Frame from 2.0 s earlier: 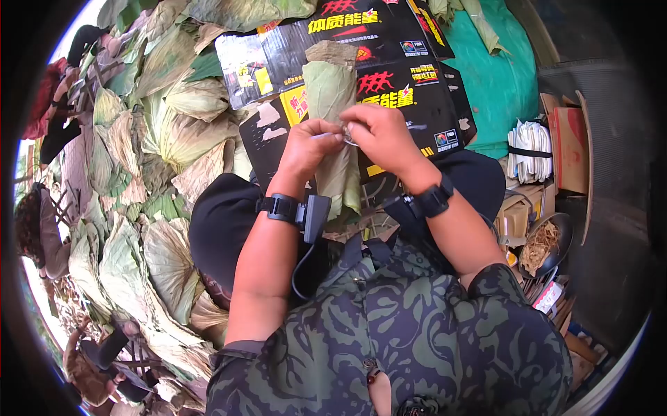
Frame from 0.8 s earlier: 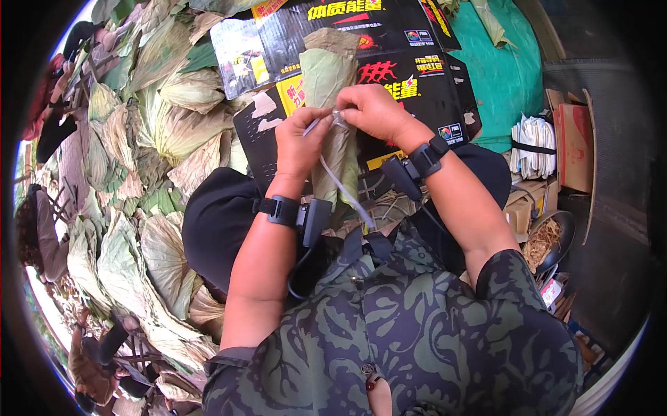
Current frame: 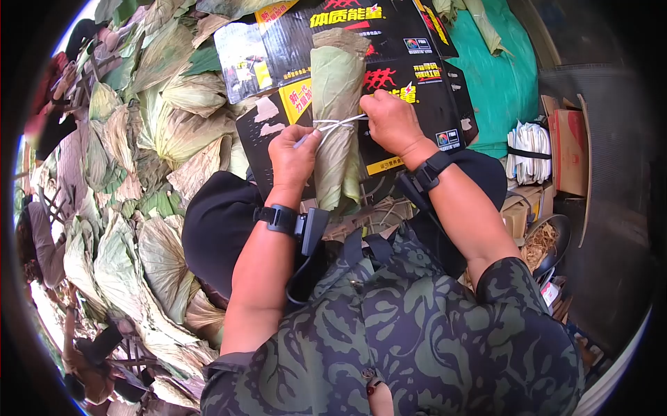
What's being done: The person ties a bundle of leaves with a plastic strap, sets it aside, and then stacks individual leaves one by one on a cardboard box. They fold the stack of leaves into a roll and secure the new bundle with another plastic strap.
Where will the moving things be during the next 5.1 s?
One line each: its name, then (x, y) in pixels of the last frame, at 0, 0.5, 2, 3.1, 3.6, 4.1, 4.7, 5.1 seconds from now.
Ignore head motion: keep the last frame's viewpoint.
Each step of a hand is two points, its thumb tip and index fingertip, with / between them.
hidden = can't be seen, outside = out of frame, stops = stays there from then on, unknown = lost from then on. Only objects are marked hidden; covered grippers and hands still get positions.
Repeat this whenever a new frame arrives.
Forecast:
rolled pale green leaf bundle: (338, 112) (319, 117) outside stops
yellow-green fan-shaped leaf: hidden hidden (381, 63) (375, 27) (322, 78) (278, 56) (184, 60) (217, 38)
gray-green fan-shaped leaf: hidden hidden outside outside outside (353, 69) (384, 91) (364, 80)
left hand: (314, 131)/(312, 131) (313, 126)/(297, 119) (282, 75)/(288, 78) (355, 115)/(352, 108) (312, 114)/(313, 104) (310, 119)/(305, 106) (207, 96)/(198, 89) (225, 87)/(217, 67)
right hand: (373, 112)/(371, 109) (338, 166)/(347, 132) (364, 23)/outside (397, 94)/(387, 91) (378, 82)/(375, 90) (405, 82)/(393, 77) (435, 58)/(442, 36) (324, 135)/(320, 102)

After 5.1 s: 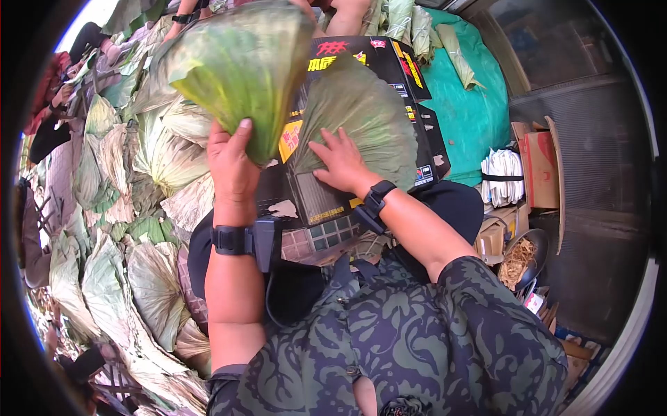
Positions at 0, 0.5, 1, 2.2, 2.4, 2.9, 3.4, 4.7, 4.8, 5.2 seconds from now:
yellow-green fan-shaped leaf: (242, 75) (342, 118) (355, 124) (318, 129) (318, 129) (332, 170) (324, 177) hidden hidden hidden
gray-green fan-shaped leaf: (360, 123) (406, 126) (406, 126) (406, 126) (406, 126) (406, 126) (406, 126) hidden hidden hidden
tan leaf with green patches: hidden (207, 28) (207, 28) (338, 58) (335, 58) (332, 95) (335, 112) (342, 115) (338, 112) (337, 118)
left hand: (246, 120)/(239, 102) (313, 150)/(312, 139) (333, 155)/(327, 150) (322, 156)/(316, 153) (322, 158)/(316, 154) (322, 154)/(325, 146) (310, 147)/(324, 143) (330, 159)/(327, 156) (330, 156)/(327, 153) (328, 164)/(329, 158)
right hand: (319, 170)/(316, 140) (359, 178)/(362, 165) (363, 165)/(363, 173) (354, 117)/(350, 105) (356, 116)/(353, 110) (361, 158)/(361, 156) (344, 192)/(348, 186) (349, 206)/(341, 168) (352, 196)/(345, 159) (356, 162)/(353, 149)

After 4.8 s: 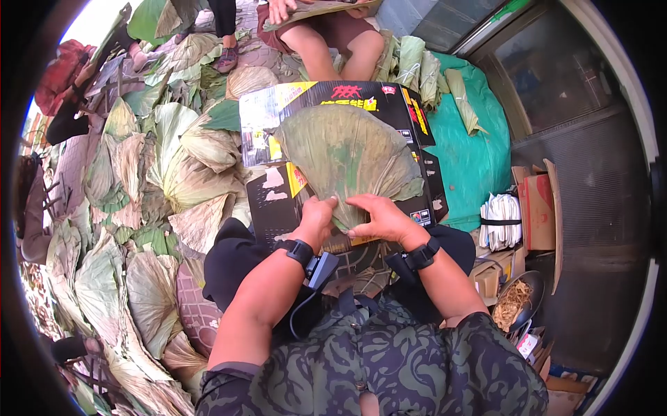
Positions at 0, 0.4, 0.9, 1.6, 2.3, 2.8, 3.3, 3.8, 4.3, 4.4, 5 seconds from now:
tan leaf with green patches: (346, 156) (344, 163) (295, 135) (302, 133) hidden hidden hidden hidden hidden hidden hidden
brown dried leaf: (318, 10) (318, 10) (318, 10) (371, 150) (367, 169) (388, 175) hidden hidden hidden hidden hidden
rolled brown leaf bundle: hidden hidden hidden hidden hidden hidden (353, 171) (350, 160) (343, 154) (347, 163) (344, 168)
left hand: (335, 196)/(333, 192) (333, 203)/(334, 198) (321, 192)/(325, 194) (327, 201)/(318, 182) (318, 187)/(328, 183) (326, 201)/(323, 192) (350, 209)/(343, 195) (354, 209)/(356, 183) (343, 214)/(344, 196) (325, 200)/(319, 178) (321, 182)/(312, 174)
right hand: (352, 234)/(348, 200) (358, 204)/(357, 192) (354, 214)/(351, 207) (343, 186)/(339, 174) (365, 216)/(365, 214) (405, 205)/(382, 200) (379, 212)/(396, 194) (368, 209)/(370, 192) (351, 197)/(357, 172) (351, 198)/(357, 172) (349, 192)/(344, 167)

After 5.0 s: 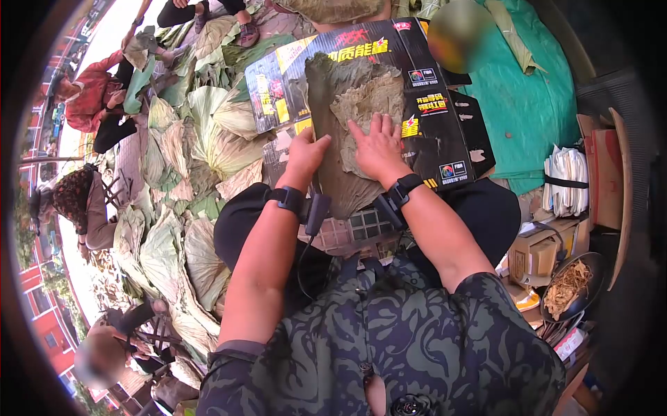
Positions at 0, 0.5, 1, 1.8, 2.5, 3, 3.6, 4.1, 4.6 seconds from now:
rolled brown leaf bundle: (354, 120) (367, 114) (371, 124) (353, 117) (347, 121) (348, 126) (310, 146) (339, 154) (345, 160)
left hand: (329, 138)/(323, 130) (344, 147)/(341, 132) (364, 131)/(363, 120) (356, 101)/(362, 107) (347, 135)/(337, 116) (337, 138)/(345, 145) (311, 136)/(330, 141) (342, 149)/(348, 158) (347, 160)/(352, 168)
right hand: (363, 145)/(353, 119) (364, 141)/(362, 116) (393, 145)/(408, 126) (351, 158)/(357, 130) (332, 165)/(340, 142) (334, 173)/(341, 150) (563, 214)/(568, 204) (452, 236)/(452, 231) (453, 226)/(454, 226)

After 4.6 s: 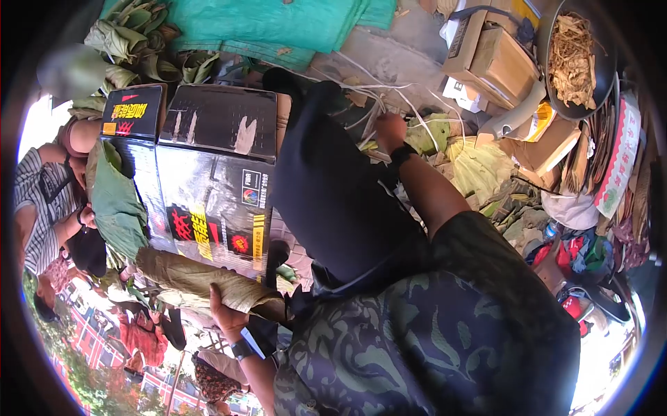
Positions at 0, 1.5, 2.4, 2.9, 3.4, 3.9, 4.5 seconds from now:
rolled brown leaf bundle: (212, 283) (208, 263) (205, 269) (216, 275) (215, 285) (208, 276) (208, 273)
white plastic strap: (379, 106) (208, 263) (216, 342) (223, 271) (215, 284) (231, 282) (213, 271)
left hand: (210, 285)/(223, 271) (218, 270)/(202, 272) (221, 276)/(214, 269) (215, 286)/(217, 278) (216, 281)/(217, 277) (210, 283)/(208, 287) (213, 282)/(215, 278)
right hand: (376, 125)/(379, 121) (221, 268)/(208, 261) (208, 344)/(199, 335) (201, 271)/(206, 265) (205, 296)/(210, 291) (216, 276)/(212, 272) (209, 274)/(208, 268)

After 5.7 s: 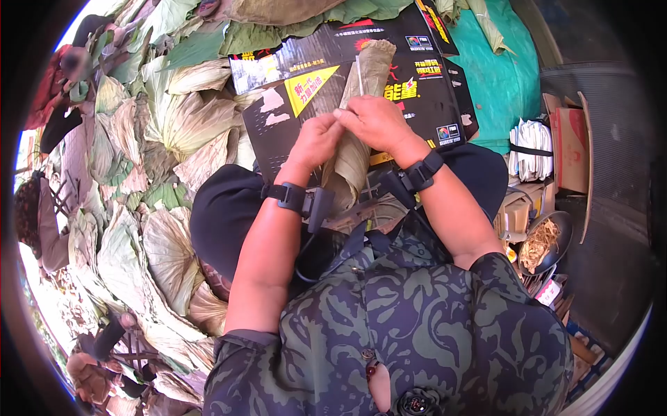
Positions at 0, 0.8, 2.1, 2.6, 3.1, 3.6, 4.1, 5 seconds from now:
rolled brown leaf bundle: (356, 123) (357, 128) (361, 122) (368, 123) (435, 128) outside outside outside
white plastic strap: (346, 109) (342, 130) (347, 121) (345, 143) (401, 132) outside hidden hidden
large dark green leaf: (287, 29) (287, 29) (287, 29) (287, 29) (287, 29) (287, 29) outside (342, 48)
left hand: (344, 125)/(346, 126) (344, 137)/(340, 132) (331, 129)/(323, 132) (338, 130)/(339, 133) (355, 118)/(361, 120) (316, 99)/(317, 96) (308, 84)/(308, 83) (288, 89)/(275, 84)
right hand: (342, 115)/(351, 113) (347, 127)/(341, 121) (366, 116)/(368, 113) (362, 161)/(374, 152) (409, 181)/(399, 162) outside outside (350, 101)/(339, 91)

